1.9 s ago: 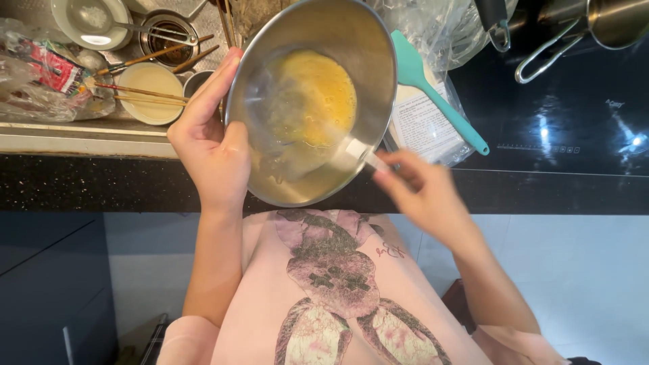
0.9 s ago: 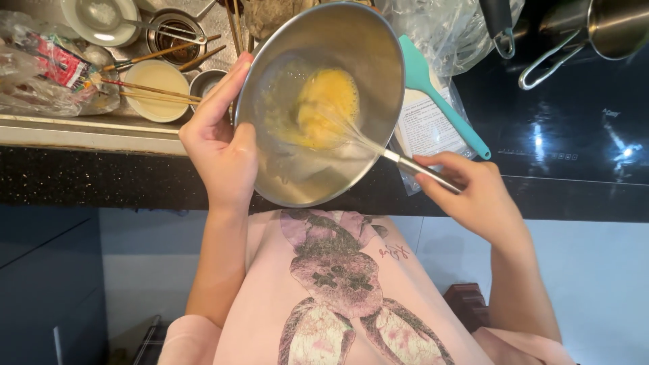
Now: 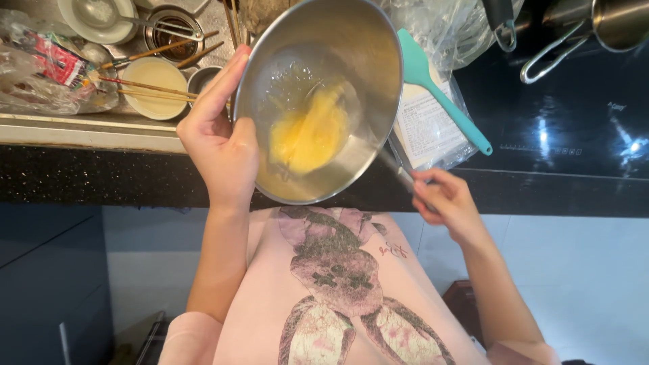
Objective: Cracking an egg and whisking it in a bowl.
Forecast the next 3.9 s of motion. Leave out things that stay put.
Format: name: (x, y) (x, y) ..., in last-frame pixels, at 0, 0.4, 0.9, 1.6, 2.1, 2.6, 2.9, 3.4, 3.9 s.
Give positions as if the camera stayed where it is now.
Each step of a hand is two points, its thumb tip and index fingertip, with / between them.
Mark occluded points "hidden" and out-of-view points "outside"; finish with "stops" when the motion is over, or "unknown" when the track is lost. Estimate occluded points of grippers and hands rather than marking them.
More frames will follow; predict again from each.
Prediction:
metal balloon whisk: (373, 149) (365, 165) (367, 151) (362, 157) (345, 179) (344, 178) (358, 157) (373, 150) (366, 153)
right hand: (412, 198)/(402, 190) (414, 200)/(402, 192) (407, 195)/(400, 186) (408, 194)/(402, 189) (405, 201)/(397, 194) (399, 194)/(391, 185) (396, 191)/(389, 180) (406, 194)/(398, 184) (404, 192)/(397, 183)

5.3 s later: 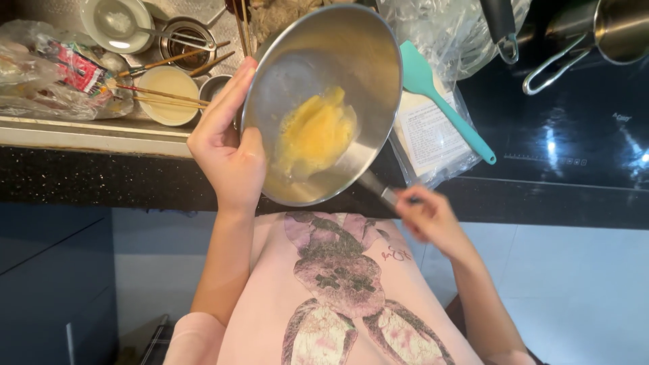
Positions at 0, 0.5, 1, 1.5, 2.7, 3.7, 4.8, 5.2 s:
metal balloon whisk: (357, 172) (346, 185) (343, 187) (346, 180) (382, 136) (389, 131) (363, 166) (354, 176)
left hand: (249, 131)/(252, 72) (248, 129)/(250, 71) (247, 128)/(249, 69) (244, 129)/(245, 67) (243, 131)/(244, 72) (246, 129)/(248, 75) (241, 124)/(241, 66) (240, 124)/(239, 68)
right hand: (406, 206)/(400, 202) (405, 208)/(396, 202) (400, 208)/(393, 202) (397, 205)/(390, 199) (413, 174)/(411, 159) (423, 172)/(419, 157) (404, 201)/(393, 193) (400, 205)/(393, 200)

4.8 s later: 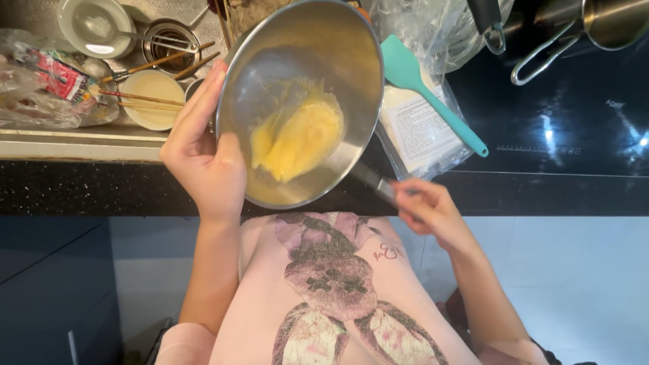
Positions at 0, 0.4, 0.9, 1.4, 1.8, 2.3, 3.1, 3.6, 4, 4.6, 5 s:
metal balloon whisk: (355, 167) (346, 178) (359, 156) (334, 186) (341, 179) (337, 185) (334, 182) (362, 153) (375, 127) (351, 159) (378, 146)
right hand: (396, 200)/(386, 193) (393, 205)/(386, 200) (397, 196)/(390, 191) (395, 202)/(387, 199) (396, 199)/(391, 200) (398, 199)/(388, 195) (399, 195)/(389, 191) (420, 199)/(414, 181) (409, 165)/(410, 149) (391, 194)/(379, 188) (417, 174)/(426, 152)

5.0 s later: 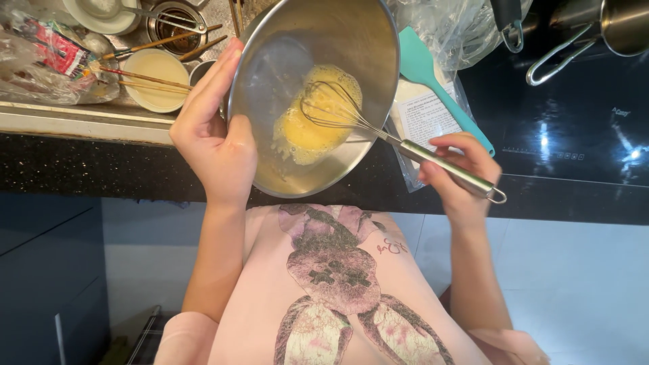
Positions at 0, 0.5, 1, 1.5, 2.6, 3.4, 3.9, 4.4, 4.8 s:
stainless steel mixing bowl: (312, 94) (301, 95) (308, 100) (310, 99) (297, 92) (311, 91) stops
metal balloon whisk: (387, 138) (369, 157) (383, 119) (406, 108) (363, 159) (344, 176) (342, 175) (339, 179) (348, 163)
left hand: (236, 116)/(236, 59) (221, 118)/(200, 56) (229, 123)/(212, 61) (230, 123)/(214, 60) (221, 108)/(215, 50) (230, 115)/(234, 54) (230, 115)/(233, 54) (229, 116)/(231, 54) (227, 116)/(228, 57)
right hand: (426, 168)/(436, 147) (400, 155)/(410, 161) (425, 127)/(432, 137) (446, 123)/(452, 134) (453, 235)/(404, 181) (396, 195)/(384, 177) (393, 194)/(385, 175) (393, 198)/(382, 186) (393, 191)/(385, 177)

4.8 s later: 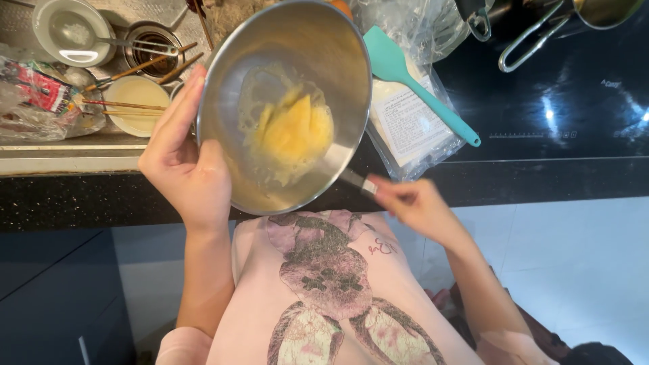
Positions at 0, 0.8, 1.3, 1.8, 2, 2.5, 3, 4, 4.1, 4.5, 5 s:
stainless steel mixing bowl: (284, 107) (275, 109) (262, 110) (264, 113) (265, 115) (265, 115) (264, 113) (271, 107) (272, 107) stops
teal silicone spatula: (416, 88) (416, 88) (413, 93) (412, 96) (412, 106) stops
clear plastic packet with white label: (409, 120) (409, 120) (409, 120) (409, 120) (400, 128) (394, 137) (404, 134) stops
left hand: (208, 139)/(201, 84) (198, 136)/(175, 74) (184, 141)/(155, 82) (185, 145)/(156, 85) (185, 145)/(157, 87) (186, 144)/(158, 83) (186, 141)/(168, 85) (195, 139)/(181, 83) (196, 138)/(181, 83) stops
right hand: (383, 193)/(375, 179) (375, 193)/(373, 162) (444, 127)/(453, 114) (439, 119)/(449, 107) (400, 144)/(411, 119) (403, 165)/(406, 143) (378, 199)/(370, 177) (378, 199)/(365, 184) (377, 197)/(366, 181) (380, 199)/(368, 185) (382, 199)/(370, 185)

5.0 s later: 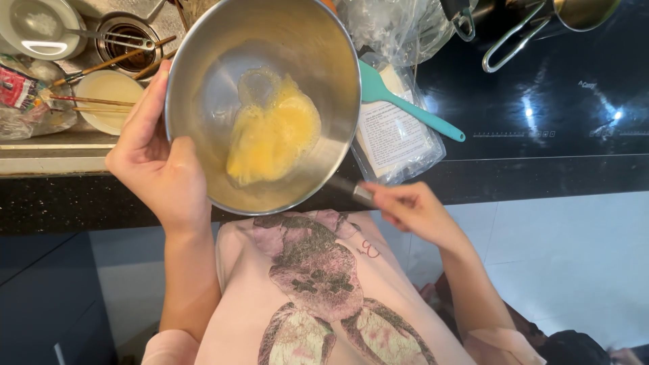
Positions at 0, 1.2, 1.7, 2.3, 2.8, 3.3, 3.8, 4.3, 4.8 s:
stainless steel mixing bowl: (263, 104) (268, 103) (254, 101) (255, 104) (252, 108) (250, 108) (251, 108) (254, 108) (258, 109)
metal balloon whisk: (329, 178) (324, 172) (312, 148) (307, 144) (327, 155) (327, 154) (327, 159) (331, 155) (328, 161)
teal silicone spatula: (404, 103) (404, 103) (404, 105) (409, 88) stops
left hand: (183, 134)/(165, 76) (186, 137)/(169, 75) (173, 133)/(140, 70) (174, 139)/(141, 73) (171, 141)/(146, 81) (171, 138)/(149, 84) (171, 140)/(150, 82) (174, 141)/(154, 83) (179, 144)/(160, 89)
right hand: (372, 196)/(360, 182) (367, 194)/(357, 175) (410, 155)/(404, 133) (397, 168)/(396, 134) (367, 188)/(357, 161) (375, 192)/(365, 169) (376, 196)/(363, 178) (378, 199)/(364, 183) (378, 205)/(363, 190)

